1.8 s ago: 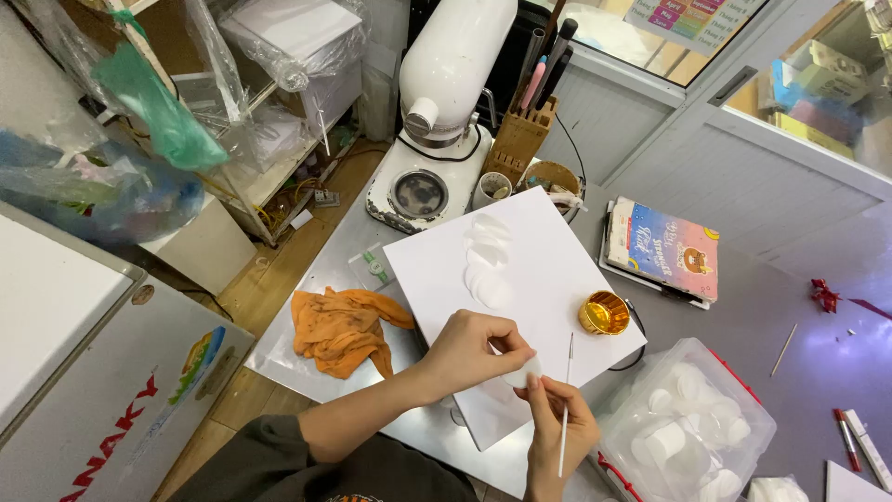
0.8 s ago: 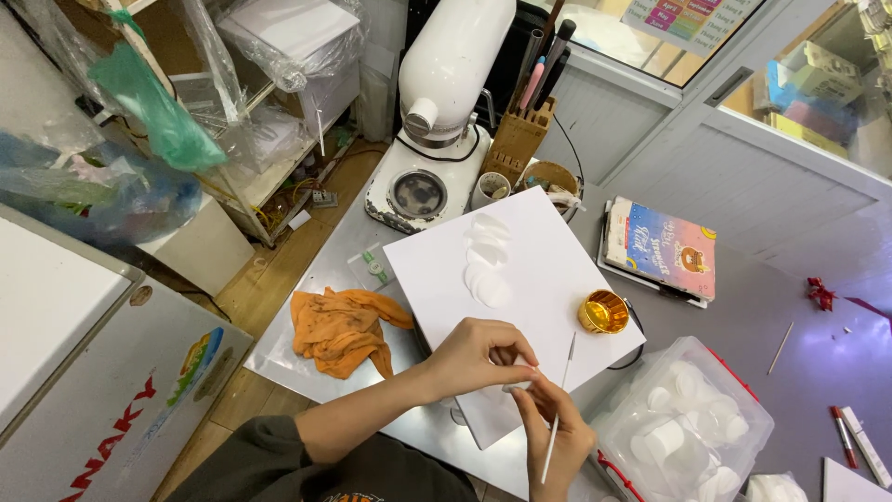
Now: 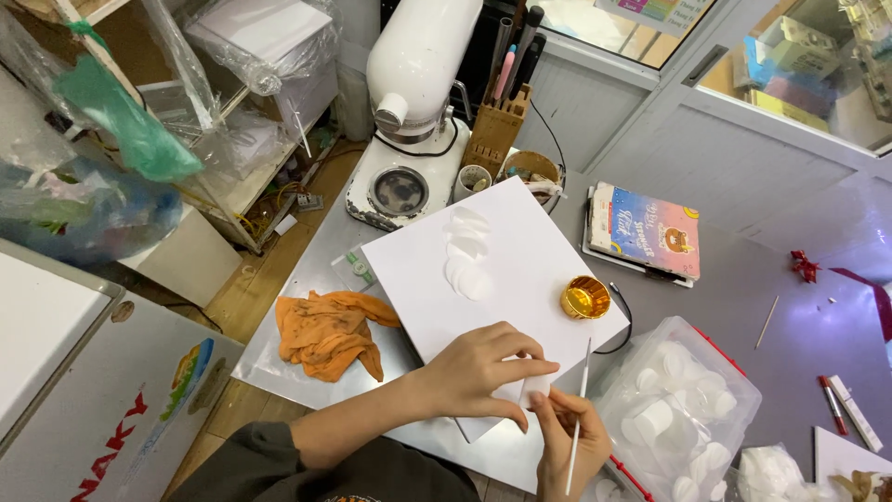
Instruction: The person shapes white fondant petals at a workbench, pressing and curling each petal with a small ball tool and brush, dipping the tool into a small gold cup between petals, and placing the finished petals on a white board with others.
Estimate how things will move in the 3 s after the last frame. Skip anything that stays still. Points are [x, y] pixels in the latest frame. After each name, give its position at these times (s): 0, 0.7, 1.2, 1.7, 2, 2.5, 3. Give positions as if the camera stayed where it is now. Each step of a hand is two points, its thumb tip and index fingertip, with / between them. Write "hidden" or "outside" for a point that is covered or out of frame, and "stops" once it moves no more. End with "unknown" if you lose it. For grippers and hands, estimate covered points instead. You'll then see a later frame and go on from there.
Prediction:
thin white paintbrush: [578, 418] [600, 451] [756, 460] [738, 454] outside outside [540, 482]
square white board: [493, 298] [493, 298] [493, 298] [484, 283] [487, 287] [462, 287] [470, 290]
round white petal: [534, 389] [566, 444] [748, 438] hidden hidden hidden hidden
left hand: [529, 428]/[553, 367] [555, 485]/[593, 432] [460, 360]/[457, 340] [440, 421]/[444, 383] [476, 415]/[480, 374] [511, 408]/[515, 361] [506, 402]/[511, 374]
right hand: [539, 399]/[549, 392] [578, 458]/[581, 455] [743, 433]/[756, 454] [737, 447]/[736, 424] [710, 475]/[712, 444] outside/[669, 484] [549, 471]/[540, 449]

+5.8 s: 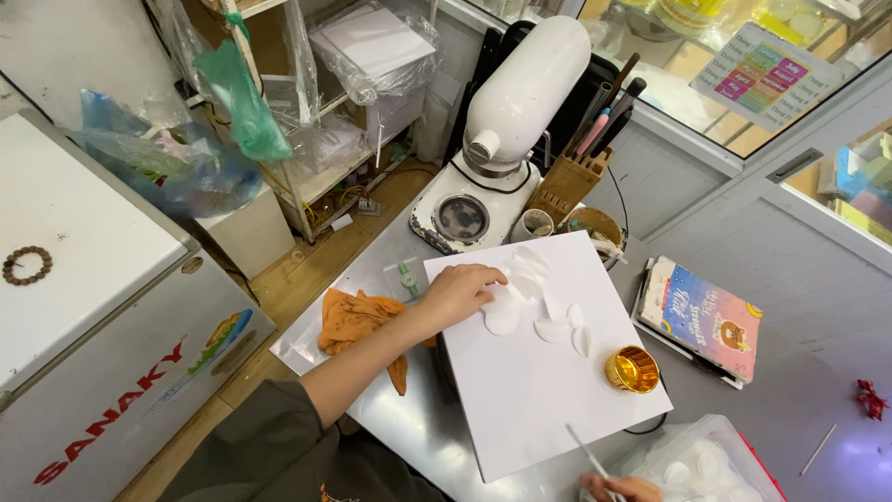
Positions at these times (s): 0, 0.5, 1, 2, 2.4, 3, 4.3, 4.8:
thin white paintbrush: hidden [560, 460] [603, 469] [570, 477] [584, 486] [578, 466] [603, 488] [607, 496]
round white petal: [496, 297] [521, 438] [558, 464] [531, 438] [548, 446] [545, 426] [558, 481] [566, 459]
round white petal: [502, 318] [502, 318] [498, 321] [499, 336] [499, 341] [544, 421] hidden hidden
left hand: [492, 299]/[502, 285] [515, 424]/[519, 412] [492, 330]/[478, 321] [516, 392]/[499, 367] [493, 322]/[487, 316] [543, 411]/[556, 395] [540, 496]/[571, 468] [546, 484]/[563, 446]

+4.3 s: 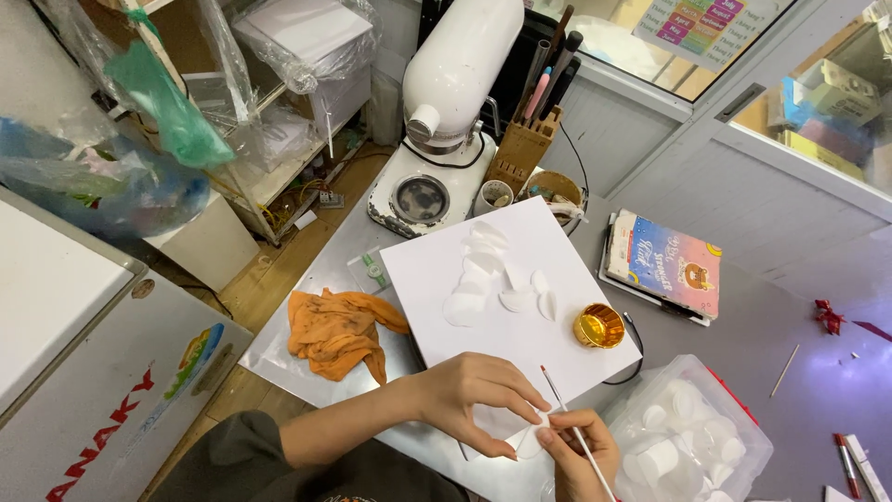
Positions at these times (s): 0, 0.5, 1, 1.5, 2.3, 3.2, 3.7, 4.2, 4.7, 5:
thin white paintbrush: [578, 435] [578, 442] [643, 357] [597, 420] [574, 421] [576, 344] [548, 436] [584, 455] [569, 443] [540, 447]
round white petal: [531, 436] [534, 415] [507, 387] [506, 380] [496, 391] [452, 353] [492, 395] [497, 405] [485, 408] [483, 412]
left hand: [508, 454]/[533, 423] [513, 441]/[526, 403] [490, 397]/[503, 378] [484, 377]/[506, 361] [477, 388]/[498, 373] [436, 358]/[452, 335] [469, 410]/[487, 375] [479, 423]/[487, 401] [485, 416]/[475, 395] [489, 407]/[484, 389]
right hand: [545, 432]/[557, 421] [559, 436]/[558, 421] [639, 335]/[617, 334] [640, 407]/[605, 399] [573, 410]/[561, 392] [541, 315]/[555, 320] [515, 416]/[524, 443] [517, 419]/[536, 455] [492, 422]/[526, 444] [487, 425]/[513, 418]

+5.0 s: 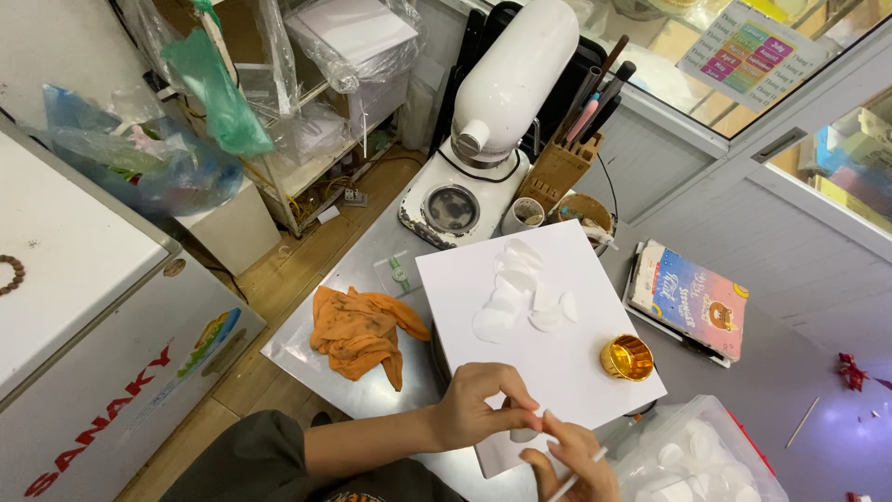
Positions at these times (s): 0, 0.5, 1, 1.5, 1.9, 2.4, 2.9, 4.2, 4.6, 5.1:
thin white paintbrush: [578, 471] [600, 397] [662, 376] [593, 440] [574, 456] [566, 432] [576, 447] [561, 422] [564, 425] [556, 433]
round white petal: [525, 430] [524, 398] [507, 384] [529, 395] [528, 391] [531, 439] [540, 426] [525, 384] [535, 390] [529, 393]
round white petal: hidden hidden hidden [488, 325] [488, 325] [488, 325] [487, 327] [526, 379] hidden hidden
left hand: [537, 425]/[532, 406] [514, 401]/[525, 384] [503, 379]/[509, 373] [518, 382]/[523, 379] [516, 380]/[521, 378] [527, 423]/[536, 424] [484, 325]/[471, 310] [517, 375]/[504, 379] [527, 404]/[529, 387] [526, 397]/[537, 375]
right hand: [523, 442]/[554, 439] [593, 385]/[582, 366] [649, 365]/[647, 368] [597, 439]/[595, 421] [578, 450]/[571, 437] [534, 436]/[534, 415] [552, 431]/[554, 428] [538, 389]/[532, 391] [541, 394]/[540, 392] [535, 401]/[541, 397]

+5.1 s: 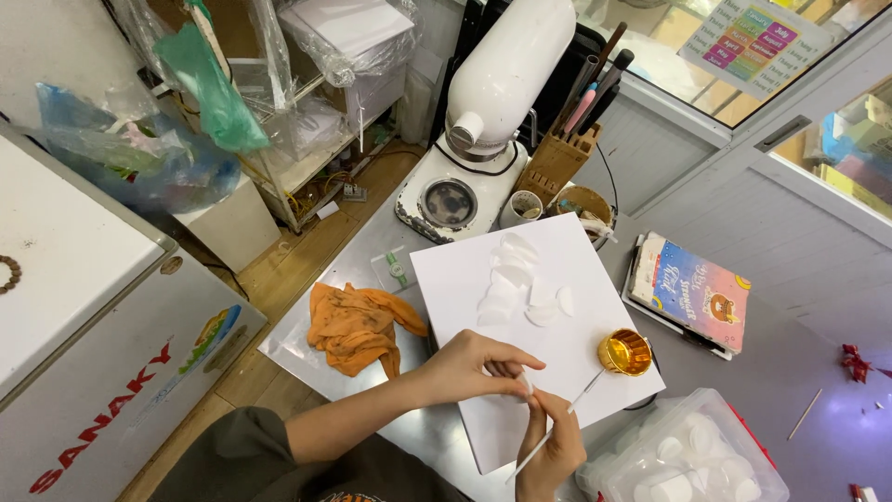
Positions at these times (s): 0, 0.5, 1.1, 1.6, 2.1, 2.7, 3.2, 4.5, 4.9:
thin white paintbrush: [553, 427] [545, 413] [557, 416] [566, 416] [562, 415] [578, 433] [567, 417] [598, 439] [594, 442]
round white petal: [525, 386] [510, 388] [507, 377] [507, 377] [507, 377] [507, 377] hidden hidden hidden
round white petal: [495, 311] [494, 327] [492, 345] [503, 335] [521, 375] [540, 398] [528, 378] [551, 414] [559, 415]
round white petal: hidden hidden hidden hidden [504, 295] [502, 295] [527, 372] hidden hidden
left hand: [523, 390]/[534, 368] [506, 342]/[495, 328] [491, 333]/[485, 323] [496, 327]/[486, 318] [518, 367]/[522, 349] [496, 300]/[486, 293] [520, 362]/[527, 350] [538, 415]/[539, 394] [539, 420]/[542, 395]
right hand: [533, 394]/[538, 390] [512, 395]/[524, 386] [537, 385]/[546, 372] [539, 386]/[549, 373] [535, 393]/[536, 378] [552, 410]/[554, 401] [546, 393]/[543, 380] [563, 420]/[576, 406] [566, 423]/[574, 413]

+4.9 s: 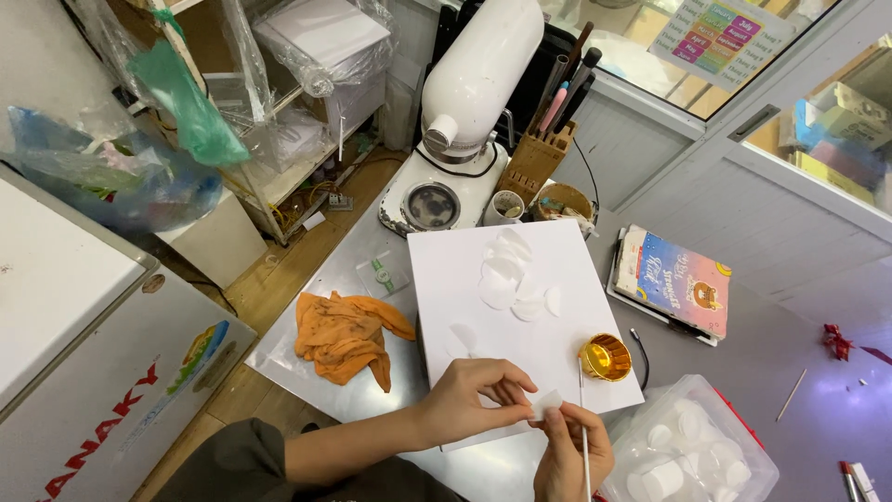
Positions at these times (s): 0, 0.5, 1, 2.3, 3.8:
thin white paintbrush: [584, 430] [583, 430] [561, 431] [585, 433] [520, 478]
round white petal: [545, 404] [537, 412] [529, 402] [506, 387] [517, 405]
left hand: [525, 410]/[528, 386] [519, 435]/[534, 405] [510, 425]/[520, 395] [487, 370]/[509, 373] [487, 414]/[504, 379]
right hand: [555, 413]/[563, 403] [551, 417]/[556, 409] [534, 431]/[544, 410] [580, 427]/[568, 407] [537, 424]/[550, 458]

